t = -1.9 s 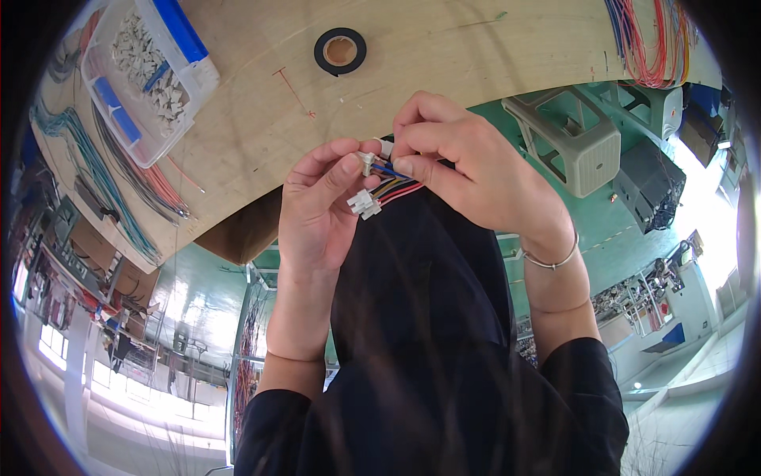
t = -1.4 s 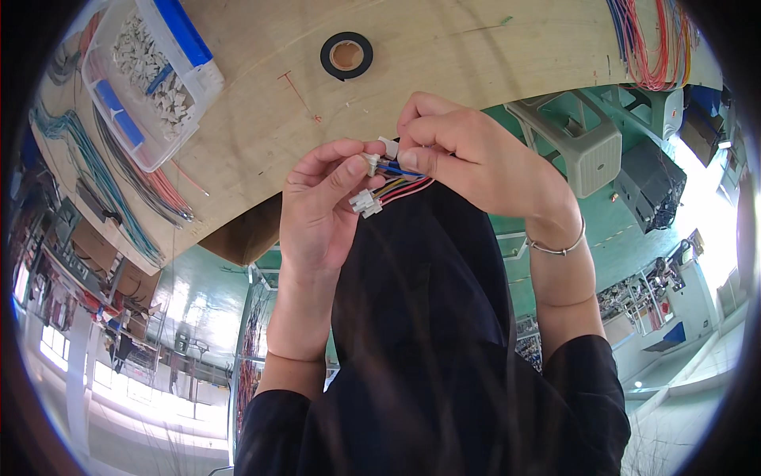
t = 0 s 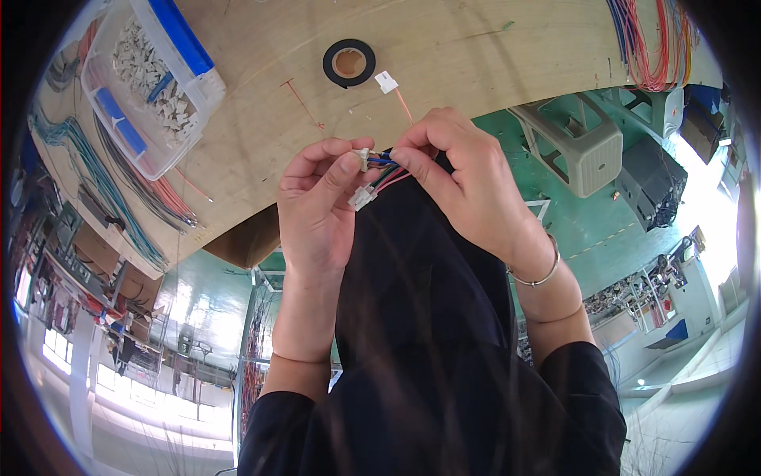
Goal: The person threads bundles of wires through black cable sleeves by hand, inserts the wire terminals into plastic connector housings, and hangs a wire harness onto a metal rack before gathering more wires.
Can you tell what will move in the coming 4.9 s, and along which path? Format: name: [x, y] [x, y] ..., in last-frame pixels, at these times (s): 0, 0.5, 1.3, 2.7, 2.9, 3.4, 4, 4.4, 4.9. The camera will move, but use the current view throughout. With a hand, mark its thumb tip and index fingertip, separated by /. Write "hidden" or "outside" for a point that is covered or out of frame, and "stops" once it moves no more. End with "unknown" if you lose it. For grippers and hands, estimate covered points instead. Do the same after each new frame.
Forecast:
black-sleeved wire harness with white connectors: [390, 170] [386, 170] [397, 154] [391, 163] [400, 164] [427, 166] [432, 168] [432, 153] [429, 159]
small green connector clip: hidden hidden hidden [403, 177] [409, 198] [439, 203] [440, 207] [431, 204] [426, 206]
left hand: [351, 162]/[350, 144] [351, 161]/[351, 146] [374, 158]/[373, 143] [383, 203]/[388, 181] [393, 211]/[400, 189] [438, 217]/[441, 198] [438, 216]/[441, 201] [411, 201]/[412, 185] [413, 206]/[411, 189]
right hand: [416, 158]/[421, 153] [411, 160]/[416, 155] [408, 111]/[408, 107] [417, 182]/[421, 160] [427, 203]/[430, 182] [456, 210]/[457, 202] [455, 219]/[449, 197] [447, 217]/[444, 189] [445, 219]/[441, 195]

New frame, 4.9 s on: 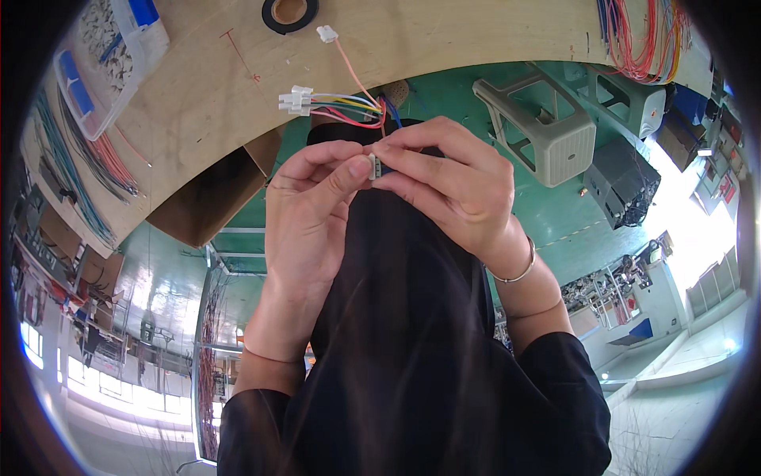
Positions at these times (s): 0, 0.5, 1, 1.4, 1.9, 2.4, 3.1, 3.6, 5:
black-sleeved wire harness with white connectors: [383, 114] [382, 107] [383, 100] [360, 132] [395, 41] [331, 384] [366, 424] [344, 446] hidden
left hand: [361, 165]/[361, 147] [355, 152]/[355, 138] [354, 153]/[353, 139] [257, 144]/[245, 118] [441, 165]/[435, 148] [335, 467]/[338, 471] [335, 450]/[325, 445] outside [215, 167]/[201, 165]
right hand: [399, 184]/[395, 154] [395, 173]/[384, 142] [406, 153]/[402, 85] [371, 144]/[373, 133] [346, 83]/[395, 173] [362, 251]/[359, 246] [316, 443]/[313, 442] [337, 461]/[325, 475] [444, 123]/[440, 109]

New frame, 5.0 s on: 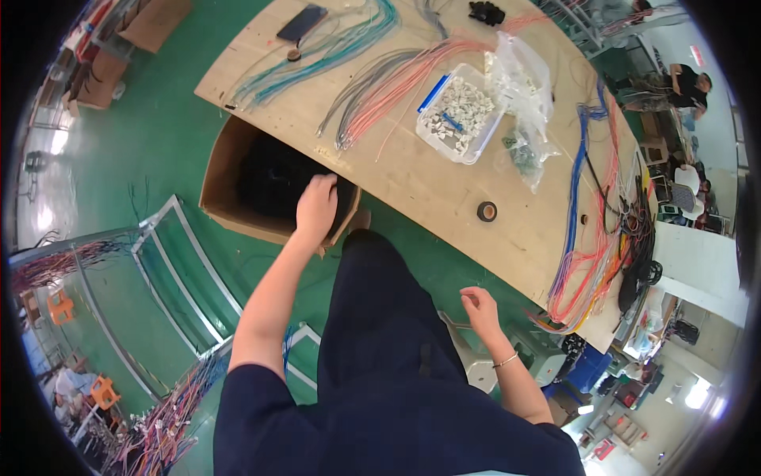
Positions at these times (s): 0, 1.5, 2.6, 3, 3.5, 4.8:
bundle of loose multicolored wires: hidden [340, 154] [575, 97] [527, 320] [604, 378] [571, 252]
left hand: [343, 197]/[340, 184] [277, 126]/[276, 123] outside [447, 210]/[442, 208] [577, 385]/[578, 377] [566, 157]/[567, 155]
right hand: [466, 296]/[467, 290] [347, 141]/[339, 148] [673, 443]/[670, 441] outside [615, 392]/[608, 388] [572, 255]/[564, 254]

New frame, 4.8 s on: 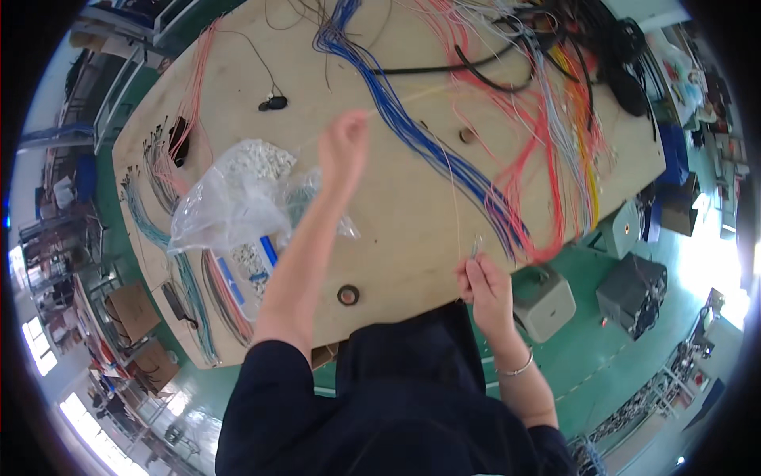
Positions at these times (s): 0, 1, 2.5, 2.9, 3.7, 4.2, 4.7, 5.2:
bundle of loose multicolored wires: [473, 259] [489, 286] [507, 278] [516, 270] [521, 277] [513, 261] [487, 289] [498, 278]
left hand: [370, 134]/[371, 127] [464, 312]/[470, 310] [505, 277]/[507, 272] [519, 267]/[520, 262] [514, 253]/[514, 248] [474, 307]/[478, 298] [503, 234]/[497, 223] [472, 221]/[467, 226]
right hand: [475, 267]/[463, 276] [492, 290]/[479, 279] [510, 279]/[506, 271] [516, 273]/[508, 270] [528, 273]/[522, 266] [528, 246]/[523, 242] [498, 287]/[487, 288] [501, 270]/[489, 269]

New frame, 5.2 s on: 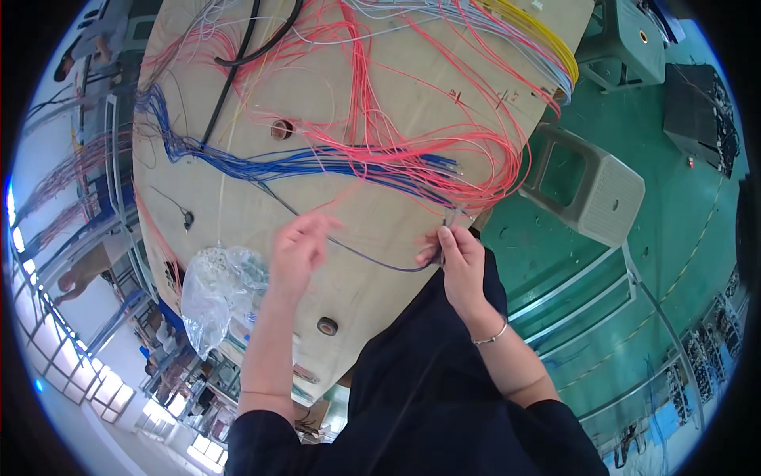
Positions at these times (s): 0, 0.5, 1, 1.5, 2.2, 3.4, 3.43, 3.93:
bundle of loose multicolored wires: [438, 250] [400, 177] [404, 214] [469, 188] [562, 212] [540, 128] [538, 128] [554, 152]
left hand: [335, 220]/[347, 221] [361, 292]/[367, 284] [371, 185]/[372, 152] [474, 177]/[477, 161] [506, 65]/[524, 48] [418, 117]/[435, 113] [408, 120]/[423, 115] [555, 158]/[561, 141]
right hand: [445, 232]/[431, 238] [399, 130]/[385, 142] [410, 202]/[390, 215] [475, 191]/[458, 197] [587, 187]/[587, 185] [562, 124]/[554, 113] [563, 125]/[555, 114] [557, 161]/[541, 149]

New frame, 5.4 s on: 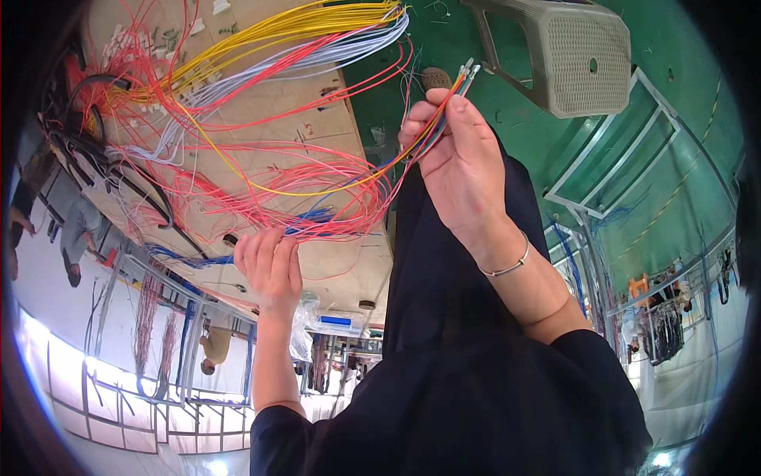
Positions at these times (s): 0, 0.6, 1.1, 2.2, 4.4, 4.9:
bundle of loose multicolored wires: [416, 143] [418, 135] [411, 133] [406, 126] outside [590, 399]
left hand: [298, 247]/[296, 240] [397, 146]/[391, 119] [408, 119]/[398, 108] [325, 220]/[325, 211] unknown
right hand: [469, 102]/[439, 99] [434, 146]/[406, 151] [433, 137]/[396, 144] [447, 78]/[414, 76] unknown

